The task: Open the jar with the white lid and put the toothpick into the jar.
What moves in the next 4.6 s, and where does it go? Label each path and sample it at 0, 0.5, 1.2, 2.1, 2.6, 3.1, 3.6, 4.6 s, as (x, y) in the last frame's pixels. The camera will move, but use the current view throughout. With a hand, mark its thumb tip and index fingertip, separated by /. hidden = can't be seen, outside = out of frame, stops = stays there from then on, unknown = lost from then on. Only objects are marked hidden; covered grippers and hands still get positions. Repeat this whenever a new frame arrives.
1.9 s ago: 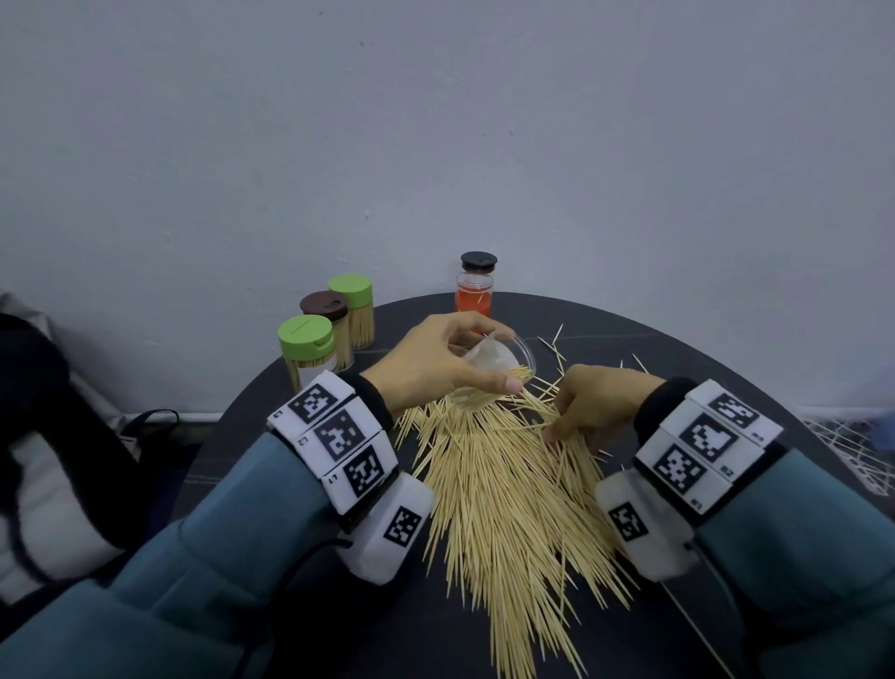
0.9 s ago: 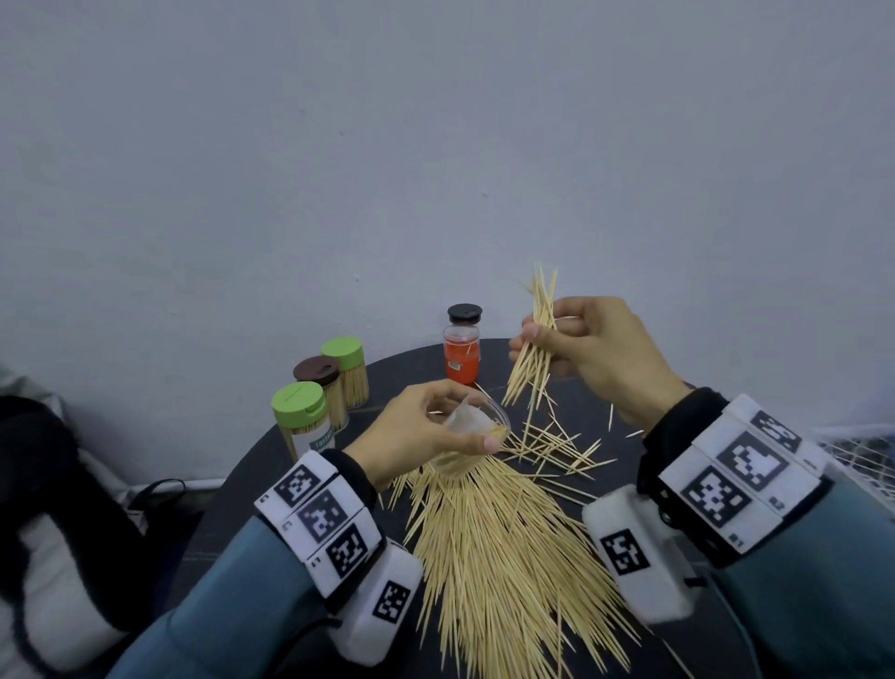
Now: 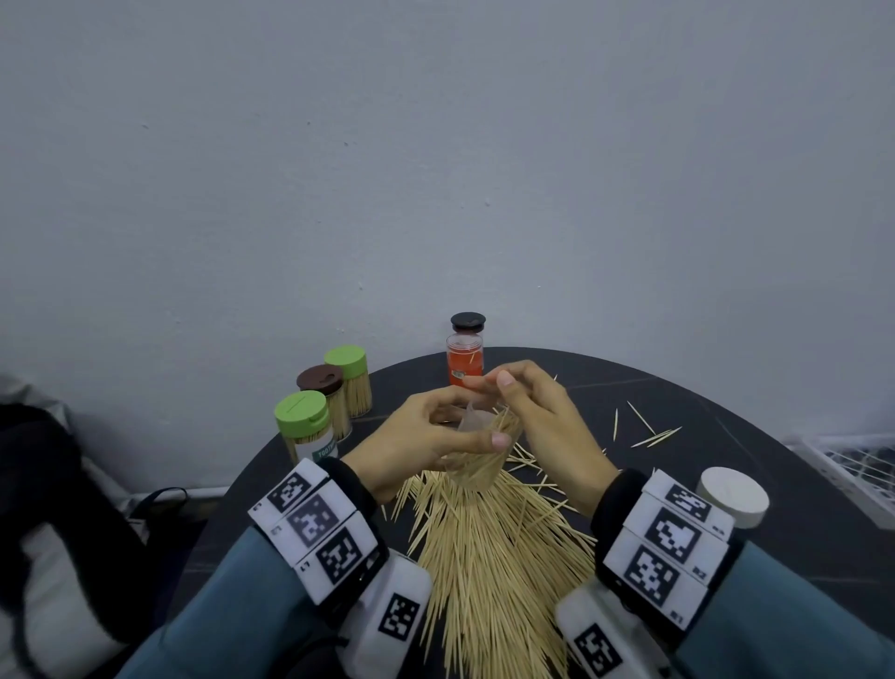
clear plastic jar: (480, 444) (478, 441) (476, 431) (479, 431) (466, 408) stops
left hand: (507, 441)/(504, 401) (507, 443)/(504, 399) (514, 471)/(518, 403) (512, 456)/(501, 395) (495, 426)/(486, 375) (492, 420)/(479, 370) (498, 425)/(484, 373) (488, 420)/(477, 371)
right hand: (499, 372)/(478, 378) (494, 382)/(470, 392) (486, 417)/(486, 407) (501, 398)/(509, 402) (621, 400)/(627, 401) (581, 439)/(591, 433) (533, 476)/(528, 478) (504, 482)/(515, 463)

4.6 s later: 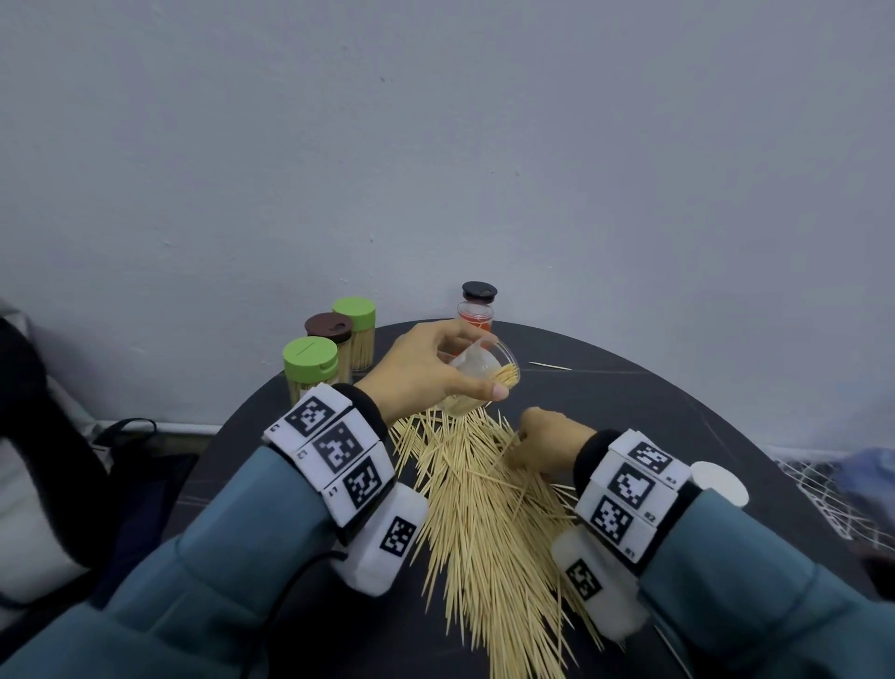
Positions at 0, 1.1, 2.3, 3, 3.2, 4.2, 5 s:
clear plastic jar: (481, 374) (493, 408) (493, 406) (493, 403) (489, 399) (490, 401) (460, 378)
bunch of toothpicks: (526, 462) (574, 362) (510, 389) (505, 397) (502, 393) hidden hidden
left hand: (509, 391)/(499, 341) (529, 429)/(514, 378) (536, 409)/(524, 356) (531, 408)/(517, 368) (522, 404)/(512, 364) (518, 439)/(519, 377) (490, 409)/(483, 356)
right hand: (505, 452)/(514, 436) (576, 329)/(576, 322) (517, 358)/(490, 359) (516, 356)/(497, 367) (525, 345)/(502, 365) (494, 386)/(488, 374) (479, 456)/(513, 441)

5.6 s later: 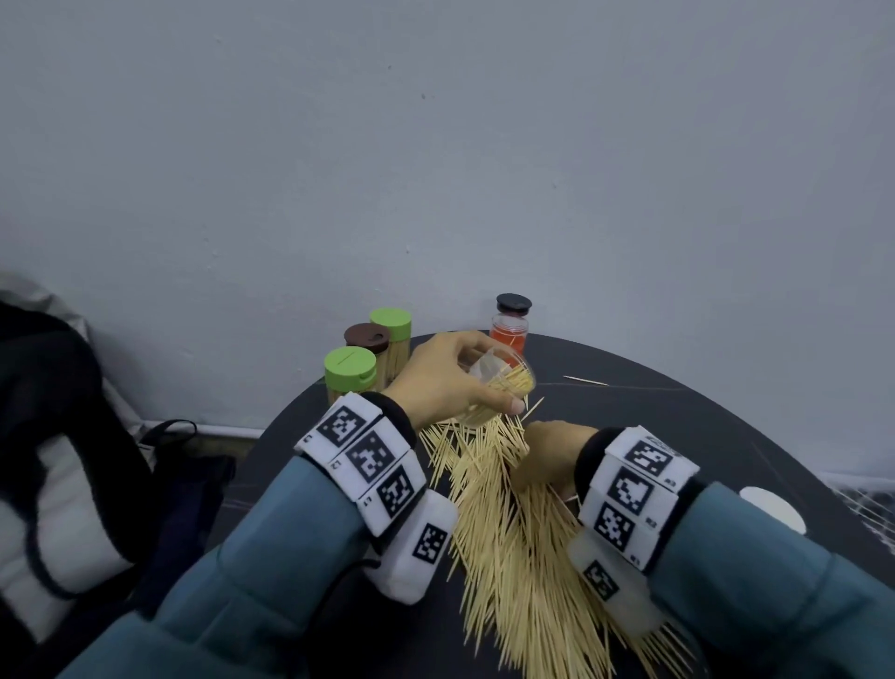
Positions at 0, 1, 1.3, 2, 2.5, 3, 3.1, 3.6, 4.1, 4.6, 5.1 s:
clear plastic jar: (495, 382) (505, 399) (513, 412) (527, 434) (526, 427) (527, 428) (528, 429) (525, 420) (528, 425) (527, 424) (521, 406)
bunch of toothpicks: (538, 493) (583, 445) (600, 405) (571, 381) (564, 389) (549, 423) (547, 423) hidden hidden hidden hidden
left hand: (525, 408)/(515, 356) (534, 426)/(527, 376) (542, 442)/(539, 391) (561, 455)/(547, 406) (562, 441)/(552, 395) (560, 444)/(554, 394) (564, 446)/(555, 395) (557, 438)/(549, 390) (564, 447)/(550, 395) (562, 451)/(548, 399) (544, 449)/(549, 383)
right hand: (509, 478)/(522, 454) (570, 423)/(573, 430) (594, 384)/(590, 382) (564, 357)/(562, 354) (556, 365)/(541, 364) (562, 359)/(532, 368) (561, 361)/(533, 376) (554, 396)/(555, 382) (555, 399)/(559, 391) (552, 405)/(547, 400) (550, 407)/(555, 408)

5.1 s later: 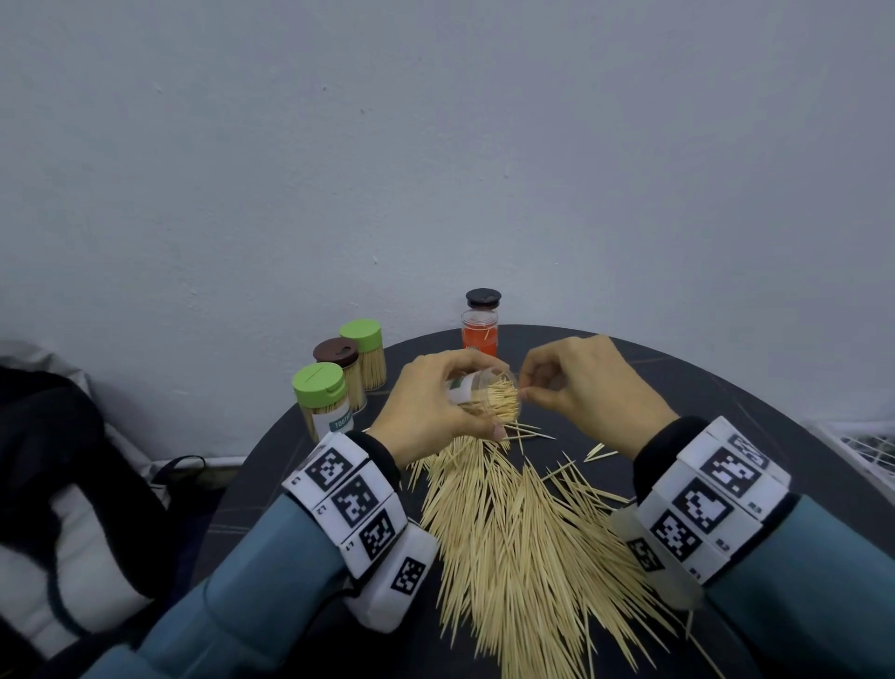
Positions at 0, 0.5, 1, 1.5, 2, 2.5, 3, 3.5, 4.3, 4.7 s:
clear plastic jar: (482, 398) (482, 400) (482, 401) (476, 397) (477, 394) (478, 395) (475, 399) (475, 410) (481, 415) (486, 416)
bunch of toothpicks: hidden hidden hidden hidden (542, 516) (558, 490) (566, 432) (556, 342) (516, 385) (508, 394)
right hand: (512, 395)/(516, 394) (515, 410)/(513, 411) (501, 384)/(509, 389) (498, 495)/(556, 493) (510, 498)/(528, 470) (534, 472)/(559, 476) (554, 411)/(556, 421) (552, 314)/(548, 319) (523, 370)/(508, 354) (539, 344)/(506, 351)

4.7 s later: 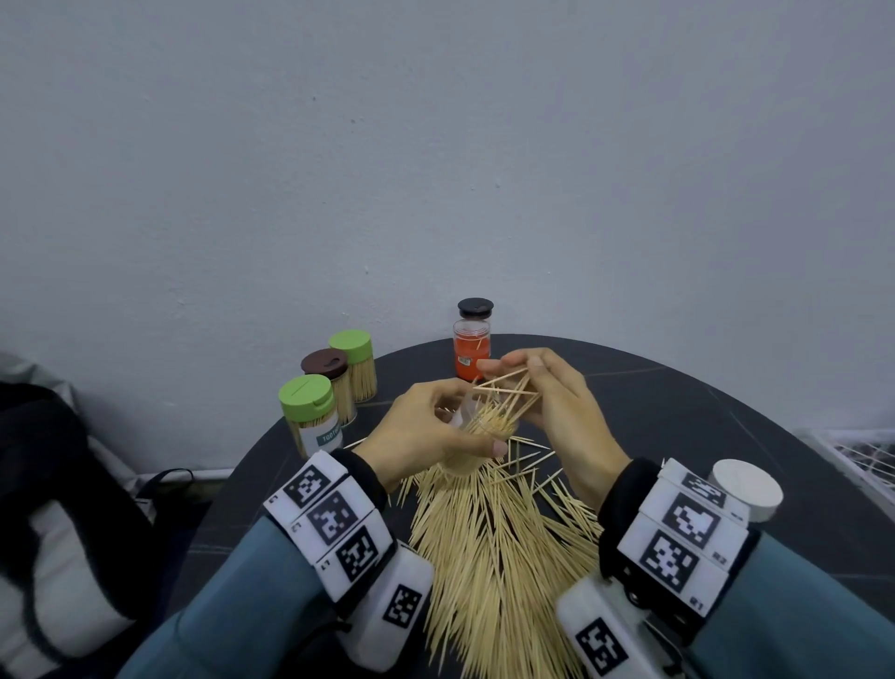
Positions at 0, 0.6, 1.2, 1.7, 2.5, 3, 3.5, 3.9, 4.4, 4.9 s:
clear plastic jar: (477, 430) (483, 430) (488, 429) (483, 428) (481, 420) (381, 390) (378, 392) (386, 396) (402, 393) (404, 374)
bunch of toothpicks: hidden hidden hidden hidden hidden hidden (446, 527) (447, 523) (445, 499) (485, 395)
left hand: (512, 449)/(500, 401) (514, 447)/(502, 397) (517, 447)/(502, 393) (518, 441)/(495, 388) (509, 427)/(490, 378) (410, 390)/(389, 345) (409, 395)/(387, 345) (418, 399)/(396, 350) (432, 397)/(410, 348) (432, 372)/(407, 329)
right hand: (530, 357)/(497, 363) (506, 379)/(482, 359) (505, 389)/(486, 335) (491, 389)/(486, 382) (509, 362)/(503, 354) (460, 514)/(403, 475) (454, 525)/(424, 510) (448, 510)/(424, 502) (452, 485)/(447, 491) (491, 403)/(481, 419)

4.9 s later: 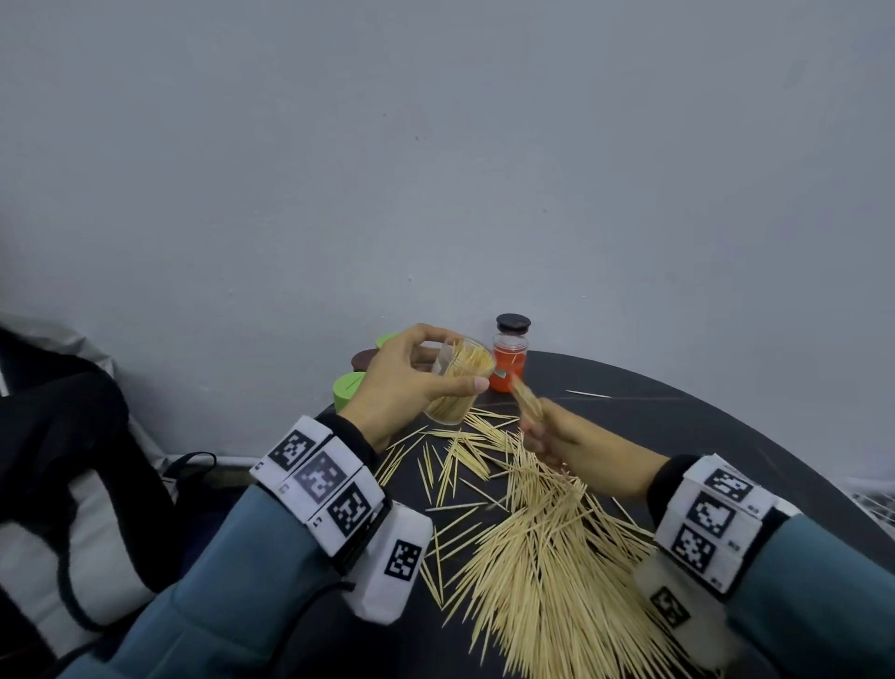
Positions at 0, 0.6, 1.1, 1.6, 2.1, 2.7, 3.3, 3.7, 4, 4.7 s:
clear plastic jar: (459, 379) (526, 448) (521, 433) (527, 433) (520, 406) (520, 410) (512, 406) (511, 403) (519, 410) (519, 414)
bunch of toothpicks: (530, 406) (601, 360) (548, 395) (532, 420) hidden hidden hidden hidden hidden hidden
bunch of toothpicks: hidden hidden hidden hidden hidden hidden hidden hidden (644, 615) (637, 575)
left hand: (488, 379)/(462, 338) (554, 461)/(545, 412) (553, 438)/(540, 390) (555, 433)/(548, 387) (548, 441)/(543, 377) (547, 441)/(539, 379) (538, 432)/(525, 375) (542, 428)/(526, 372) (552, 435)/(537, 377) (553, 434)/(538, 377)
right hand: (535, 415)/(526, 428) (585, 351)/(585, 349) (540, 391)/(516, 372) (545, 383)/(519, 402) (529, 401)/(532, 366) (532, 404)/(528, 394) (554, 404)/(552, 394) (582, 587)/(619, 534) (581, 598)/(612, 534) (600, 521)/(601, 511)

